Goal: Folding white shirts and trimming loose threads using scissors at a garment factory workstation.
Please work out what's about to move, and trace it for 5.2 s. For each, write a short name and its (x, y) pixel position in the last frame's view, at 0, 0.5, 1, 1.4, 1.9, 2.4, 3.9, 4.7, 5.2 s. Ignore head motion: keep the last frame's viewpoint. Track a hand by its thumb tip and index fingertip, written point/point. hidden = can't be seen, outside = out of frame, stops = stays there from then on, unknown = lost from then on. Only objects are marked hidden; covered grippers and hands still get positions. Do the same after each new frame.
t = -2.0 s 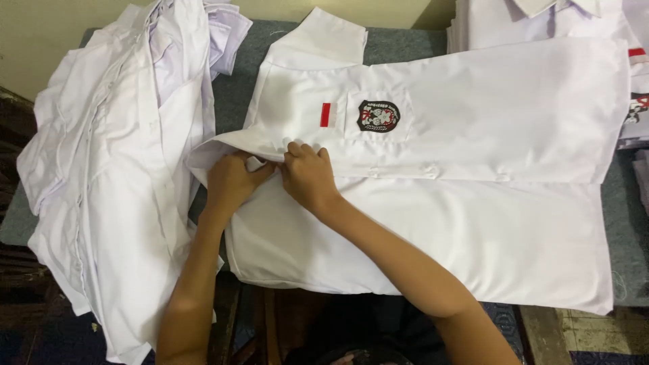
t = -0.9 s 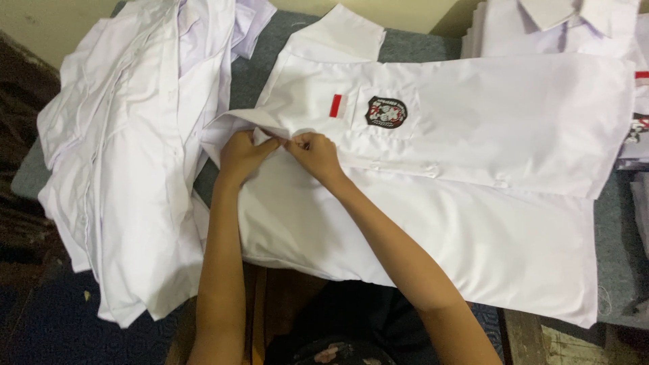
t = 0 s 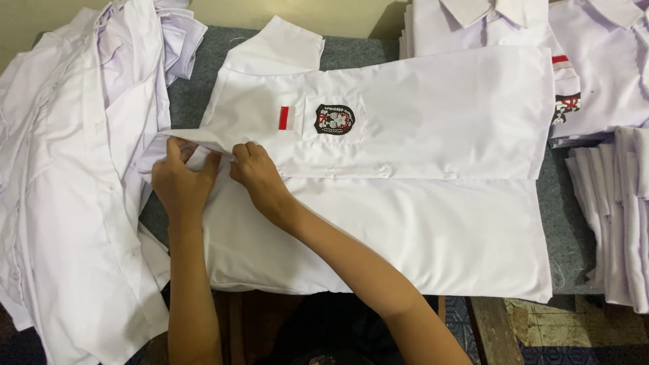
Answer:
left hand: (218, 150)/(190, 152) (219, 148)/(193, 149) (202, 154)/(187, 147) (202, 150)/(187, 146) (204, 151)/(189, 149) (207, 150)/(190, 151) (201, 157)/(189, 155) (232, 178)/(224, 180) (231, 168)/(221, 178)

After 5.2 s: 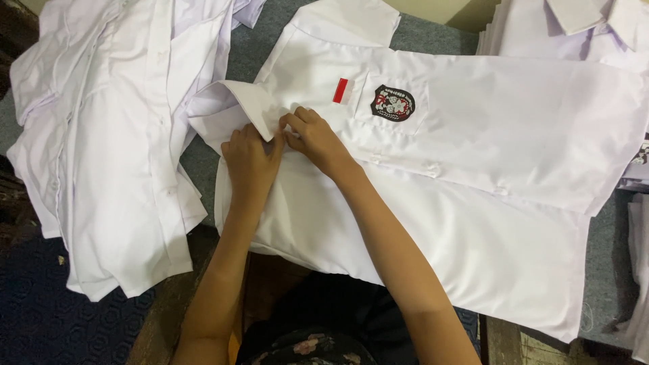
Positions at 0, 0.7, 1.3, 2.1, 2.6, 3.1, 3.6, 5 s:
left hand: (279, 132)/(266, 139) (271, 132)/(266, 140) (266, 134)/(264, 138) (277, 138)/(281, 107) (280, 139)/(273, 110) (287, 141)/(280, 118) (292, 143)/(291, 120) (327, 147)/(325, 145)
right hand: (286, 137)/(283, 126) (283, 137)/(278, 130) (275, 130)/(268, 124) (282, 138)/(274, 118) (344, 156)/(339, 132) (462, 194)/(462, 165) (622, 208)/(620, 206) (345, 166)/(347, 159)

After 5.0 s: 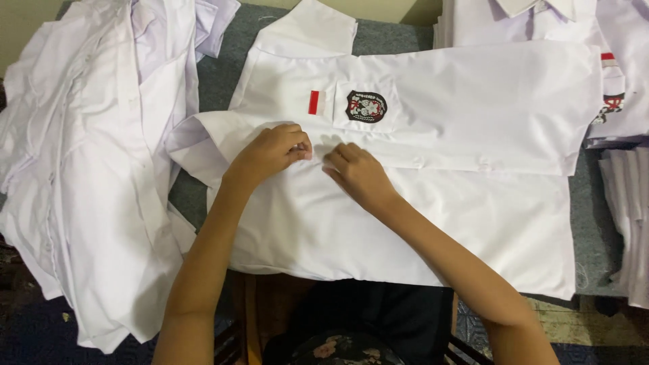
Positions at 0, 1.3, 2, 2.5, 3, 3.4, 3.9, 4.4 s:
left hand: (309, 155)/(307, 154) (315, 149)/(307, 151) (313, 144)/(307, 150) (310, 136)/(305, 146) (309, 135)/(305, 146) (309, 135)/(304, 147) (310, 139)/(305, 148) (311, 140)/(307, 150)
right hand: (330, 170)/(330, 163) (320, 146)/(321, 147) (323, 147)/(327, 153) (313, 160)/(317, 157) (307, 162)/(312, 157) (310, 161)/(315, 156) stops

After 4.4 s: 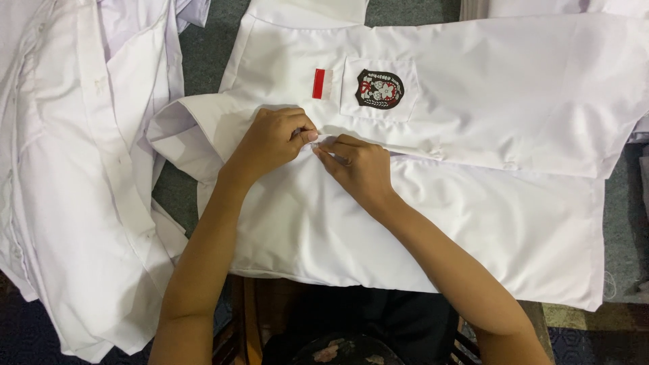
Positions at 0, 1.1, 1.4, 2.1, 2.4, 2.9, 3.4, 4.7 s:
left hand: (316, 129)/(312, 139) (311, 146)/(304, 152) (310, 149)/(305, 154) (308, 149)/(301, 149) (308, 149)/(302, 147) (310, 149)/(300, 148) (309, 150)/(300, 146) (284, 158)/(268, 97)
right hand: (319, 150)/(323, 150) (319, 150)/(325, 148) (318, 150)/(325, 151) (314, 152)/(315, 153) (314, 151)/(316, 150) (315, 147)/(318, 149) (318, 147)/(318, 149) (337, 171)/(330, 162)

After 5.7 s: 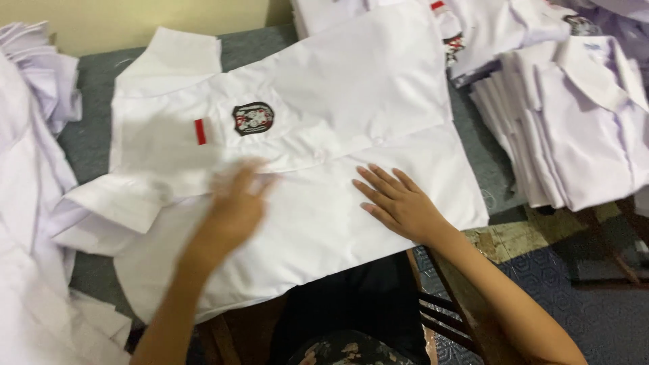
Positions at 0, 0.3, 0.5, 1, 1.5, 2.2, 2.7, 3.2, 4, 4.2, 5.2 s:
small pink and black thread snips: hidden hidden hidden hidden hidden (428, 173) (518, 177) (473, 173) (449, 174) (462, 158) (459, 130)
left hand: (257, 202)/(276, 181) (392, 260)/(420, 226) (409, 244)/(452, 222) (390, 180)/(392, 170) (360, 166)/(371, 156) (388, 187)/(401, 173) (443, 230)/(459, 223) (411, 237)/(425, 228) (428, 139)/(424, 143) (425, 137)/(422, 138) (424, 135)/(421, 132)
right hand: (363, 208)/(351, 182) (414, 205)/(404, 178) (447, 198)/(439, 171) (491, 170)/(482, 159) (422, 160)/(428, 137) (425, 182)/(441, 169) (518, 181)/(520, 181) (454, 180)/(475, 197) (430, 187)/(440, 181) (441, 161)/(458, 171) (433, 130)/(441, 129)

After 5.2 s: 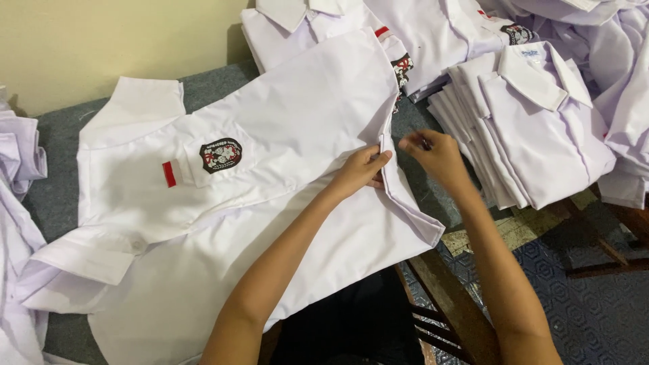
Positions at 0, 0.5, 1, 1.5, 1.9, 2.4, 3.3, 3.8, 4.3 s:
small pink and black thread snips: (424, 143) (438, 135) (419, 123) (444, 117) (437, 130) (444, 147) (427, 139) (443, 122) (506, 102)
left hand: (391, 151)/(389, 148) (388, 153)/(390, 151) (393, 155)/(387, 141) (393, 156)/(388, 138) (390, 153)/(384, 140) (398, 163)/(399, 140) (414, 194)/(422, 178) (455, 185)/(456, 175) (443, 161)/(438, 160)
right hand: (399, 145)/(408, 143) (417, 146)/(424, 139) (388, 135)/(411, 133) (412, 125)/(435, 122) (416, 137)/(437, 146) (455, 166)/(450, 162) (413, 145)/(424, 149) (421, 128)/(431, 126) (490, 95)/(481, 85)

